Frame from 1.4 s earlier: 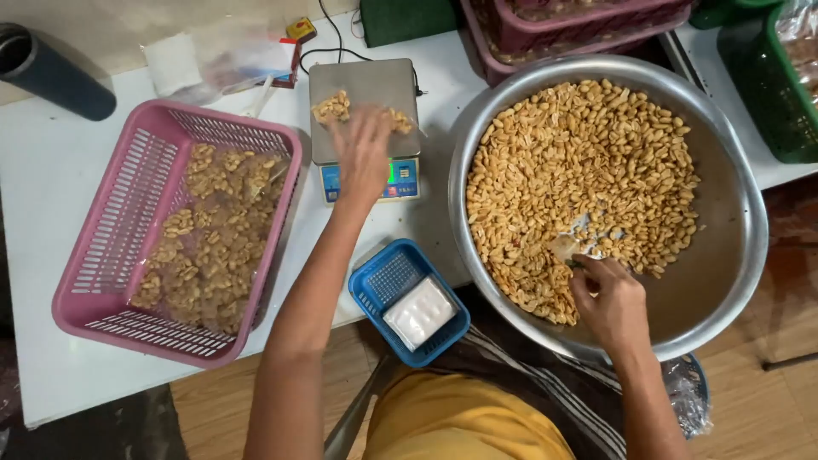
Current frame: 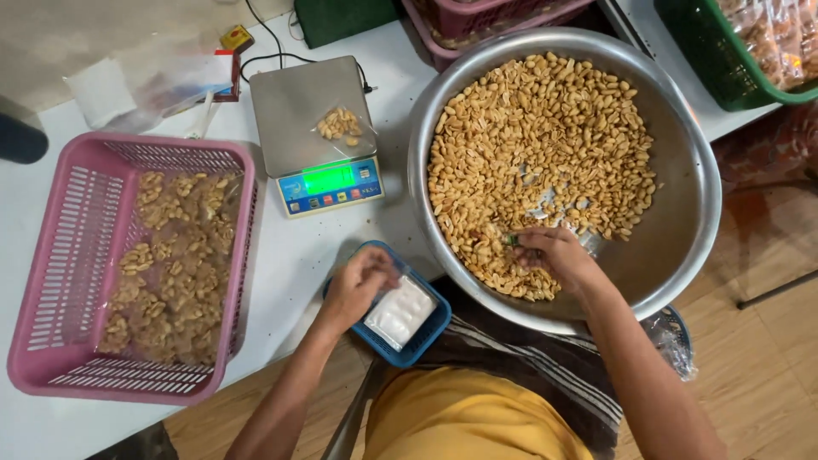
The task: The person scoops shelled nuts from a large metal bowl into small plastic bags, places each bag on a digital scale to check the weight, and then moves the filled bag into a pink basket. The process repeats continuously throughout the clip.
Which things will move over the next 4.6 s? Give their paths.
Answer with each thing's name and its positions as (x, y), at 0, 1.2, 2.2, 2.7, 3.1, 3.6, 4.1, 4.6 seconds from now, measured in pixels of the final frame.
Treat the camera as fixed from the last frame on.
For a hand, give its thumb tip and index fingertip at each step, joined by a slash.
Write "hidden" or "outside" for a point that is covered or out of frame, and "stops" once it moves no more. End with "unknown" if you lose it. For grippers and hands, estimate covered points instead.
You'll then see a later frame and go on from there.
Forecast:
small clear scoop with green handle: (498, 238) (519, 234) (536, 205) (559, 199) (538, 223) (508, 247) (543, 209) (556, 205)
small clear bag of nuts: (340, 125) (340, 125) (488, 236) (473, 205) (333, 121) stops
small clear bag of nuts: (387, 272) (387, 160) (279, 131) (279, 131) (279, 131) (334, 167) (502, 235) (462, 211)
left hand: (388, 275)/(396, 264) (389, 151)/(390, 148) (486, 263)/(497, 207) (474, 198)/(475, 200) (327, 154)/(336, 125) (329, 152)/(303, 133) (491, 263)/(511, 214) (468, 210)/(471, 215)
right hand: (524, 238)/(516, 236) (525, 256)/(523, 250) (569, 232)/(561, 212) (596, 224)/(583, 207) (568, 240)/(558, 228) (537, 253)/(526, 247) (572, 235)/(566, 217) (595, 231)/(583, 213)

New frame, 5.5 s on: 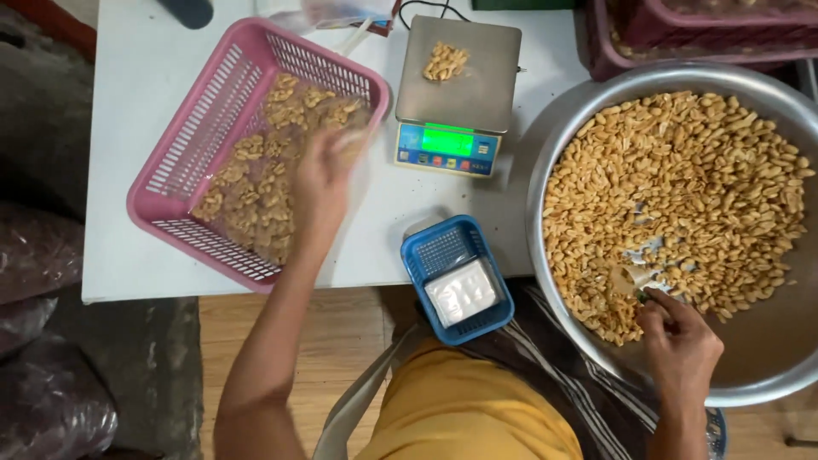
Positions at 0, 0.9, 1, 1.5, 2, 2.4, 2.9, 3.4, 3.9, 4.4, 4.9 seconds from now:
small clear scoop with green handle: (626, 281) (608, 207) (591, 230) (611, 239) (659, 235) (639, 257) (616, 270) (631, 255) (600, 222) (603, 243) (650, 239)
small clear bag of nuts: (445, 61) (445, 61) (445, 61) (445, 61) (445, 61) (445, 61) (422, 58) hidden hidden hidden hidden
small clear bag of nuts: hidden hidden hidden (571, 245) (601, 259) (503, 112) (500, 102) stops
small clear bag of nuts: hidden hidden hidden hidden hidden hidden hidden hidden hidden (548, 238) (596, 248)
left hand: (344, 145)/(345, 134) (457, 267)/(455, 275) (464, 266)/(477, 261) (575, 264)/(567, 247) (606, 261)/(611, 248) (520, 118)/(516, 113) (409, 52)/(413, 50) (413, 224)/(404, 198) (457, 265)/(456, 259) (544, 252)/(542, 249) (586, 273)/(600, 234)
right hand: (653, 312)/(646, 294) (607, 230)/(600, 219) (613, 242)/(604, 234) (646, 266)/(636, 251) (701, 271)/(688, 251) (669, 286)/(662, 271) (647, 291)/(639, 278) (662, 272)/(650, 269) (605, 242)/(599, 233) (647, 264)/(629, 253) (666, 280)/(666, 261)

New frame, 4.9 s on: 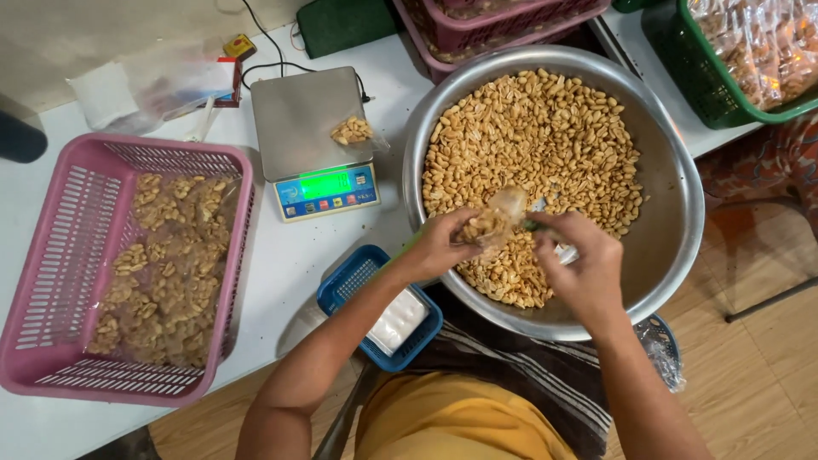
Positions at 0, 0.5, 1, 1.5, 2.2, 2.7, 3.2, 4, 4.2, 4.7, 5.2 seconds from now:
small clear scoop with green handle: (511, 208) (511, 229) (507, 237) (527, 210) (534, 210) (534, 212) (508, 236) (510, 273) (515, 270) (529, 236) (536, 223)
small clear bag of nuts: (353, 132) (353, 132) (355, 139) (486, 244) (505, 254) (482, 265) hidden hidden hidden hidden hidden
small clear bag of nuts: (483, 229) (342, 136) (299, 133) stops
small clear bag of nuts: hidden hidden hidden hidden hidden hidden hidden hidden hidden (473, 249) (507, 241)
left hand: (483, 254)/(483, 216) (352, 125)/(355, 120) (335, 124)/(345, 121) (486, 271)/(500, 215) (499, 273)/(510, 225) (478, 262)/(474, 240) unknown
right hand: (536, 238)/(529, 222) (532, 252)/(523, 240) (539, 253)/(527, 241) (555, 237)/(547, 219) (557, 239)/(552, 220) (565, 236)/(556, 221) (527, 257)/(521, 241) (532, 273)/(526, 272) (538, 270)/(531, 267) (567, 248)/(552, 238) (567, 250)/(554, 232)

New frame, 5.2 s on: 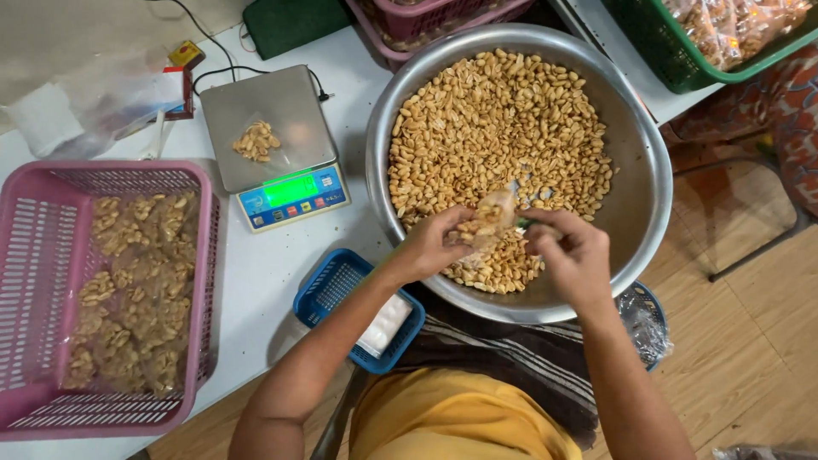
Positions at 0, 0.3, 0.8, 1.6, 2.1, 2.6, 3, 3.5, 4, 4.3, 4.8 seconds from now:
small clear scoop with green handle: (500, 211) (518, 206) (501, 223) (494, 222) (472, 245) (477, 223) (479, 211) (474, 242) (474, 239) (488, 200) (500, 210)
small clear bag of nuts: (474, 231) (465, 246) (295, 130) (295, 130) (295, 130) (295, 130) (295, 130) (297, 132) (298, 136) (418, 232) (316, 251)
small clear bag of nuts: hidden hidden hidden hidden hidden (432, 246) (460, 234) (295, 140) (242, 136) stops
left hand: (472, 252)/(475, 218) (467, 233)/(470, 230) (295, 154)/(293, 135) (286, 308)/(258, 294) (347, 290)/(350, 286) (438, 259)/(430, 254) (465, 251)/(460, 211) (312, 142)/(311, 138) (282, 128)/(288, 125) (428, 254)/(417, 192) (303, 262)/(309, 251)
right hand: (532, 235)/(518, 219) (552, 220)/(539, 209) (527, 235)/(519, 224) (525, 228)/(514, 227) (495, 241)/(486, 240) (514, 227)/(499, 221) (502, 245)/(493, 232) (490, 261)/(487, 250) (507, 249)/(497, 238) (512, 229)/(503, 215) (524, 236)/(518, 221)

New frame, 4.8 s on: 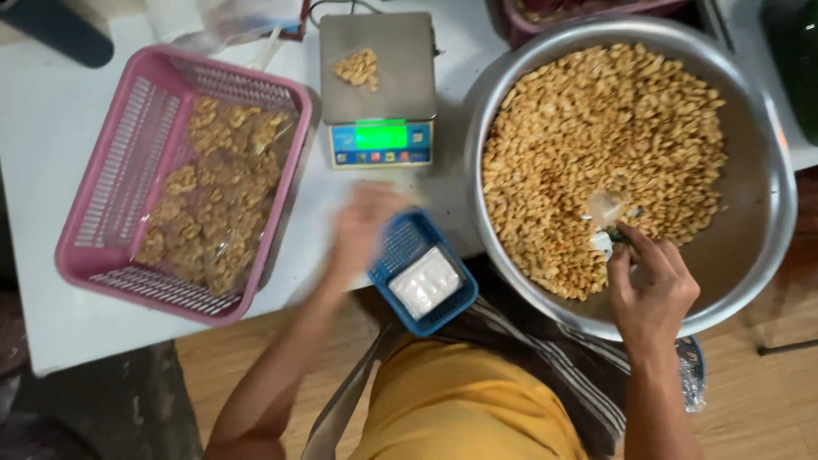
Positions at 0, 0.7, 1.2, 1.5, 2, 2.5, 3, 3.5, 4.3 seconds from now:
small clear scoop with green handle: (605, 211) (615, 167) (536, 227) (557, 212) (612, 195) (542, 242) (576, 222) (593, 217) (604, 215)
small clear bag of nuts: (357, 68) (357, 68) (357, 68) (357, 68) (357, 68) (357, 68) (430, 149) (545, 226) (551, 229)
small clear bag of nuts: hidden hidden (461, 235) (514, 232) (552, 232) (419, 87) stops
left hand: (384, 208)/(392, 199) (424, 267)/(416, 264) (467, 247)/(469, 249) (520, 240)/(515, 228) (550, 222)/(552, 213) (401, 102)/(407, 86) (410, 133)/(420, 115) (523, 251)/(556, 201) (533, 249)/(556, 207)
right hand: (625, 244)/(621, 227) (609, 184)/(609, 181) (569, 228)/(554, 225) (598, 228)/(586, 215) (621, 237)/(622, 220) (559, 265)/(551, 253) (606, 243)/(594, 230) (633, 243)/(618, 225) (645, 240)/(630, 223)

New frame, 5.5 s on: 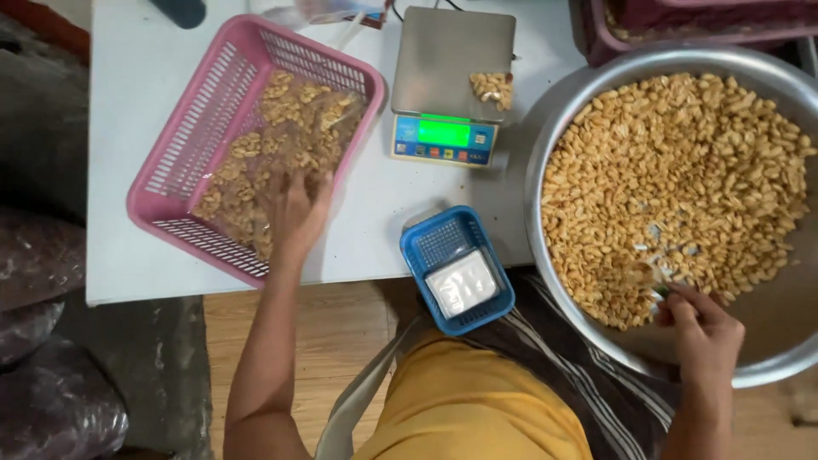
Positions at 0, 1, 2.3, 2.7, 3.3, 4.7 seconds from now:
small clear scoop with green handle: (639, 277) (615, 272) (604, 268) (641, 256) (681, 252) (629, 242)
small clear bag of nuts: (492, 89) (492, 89) (492, 89) (533, 162) (439, 167) hidden
small clear bag of nuts: hidden (538, 260) (430, 67) stops
left hand: (329, 172)/(318, 174) (543, 267)/(539, 268) (472, 106)/(484, 91) (523, 150)/(529, 130) (451, 165)/(463, 171) (576, 260)/(569, 249)
right hand: (676, 299)/(668, 285) (652, 287)/(637, 280) (623, 297)/(618, 280) (674, 287)/(665, 270) (703, 291)/(702, 268) (673, 267)/(658, 252)

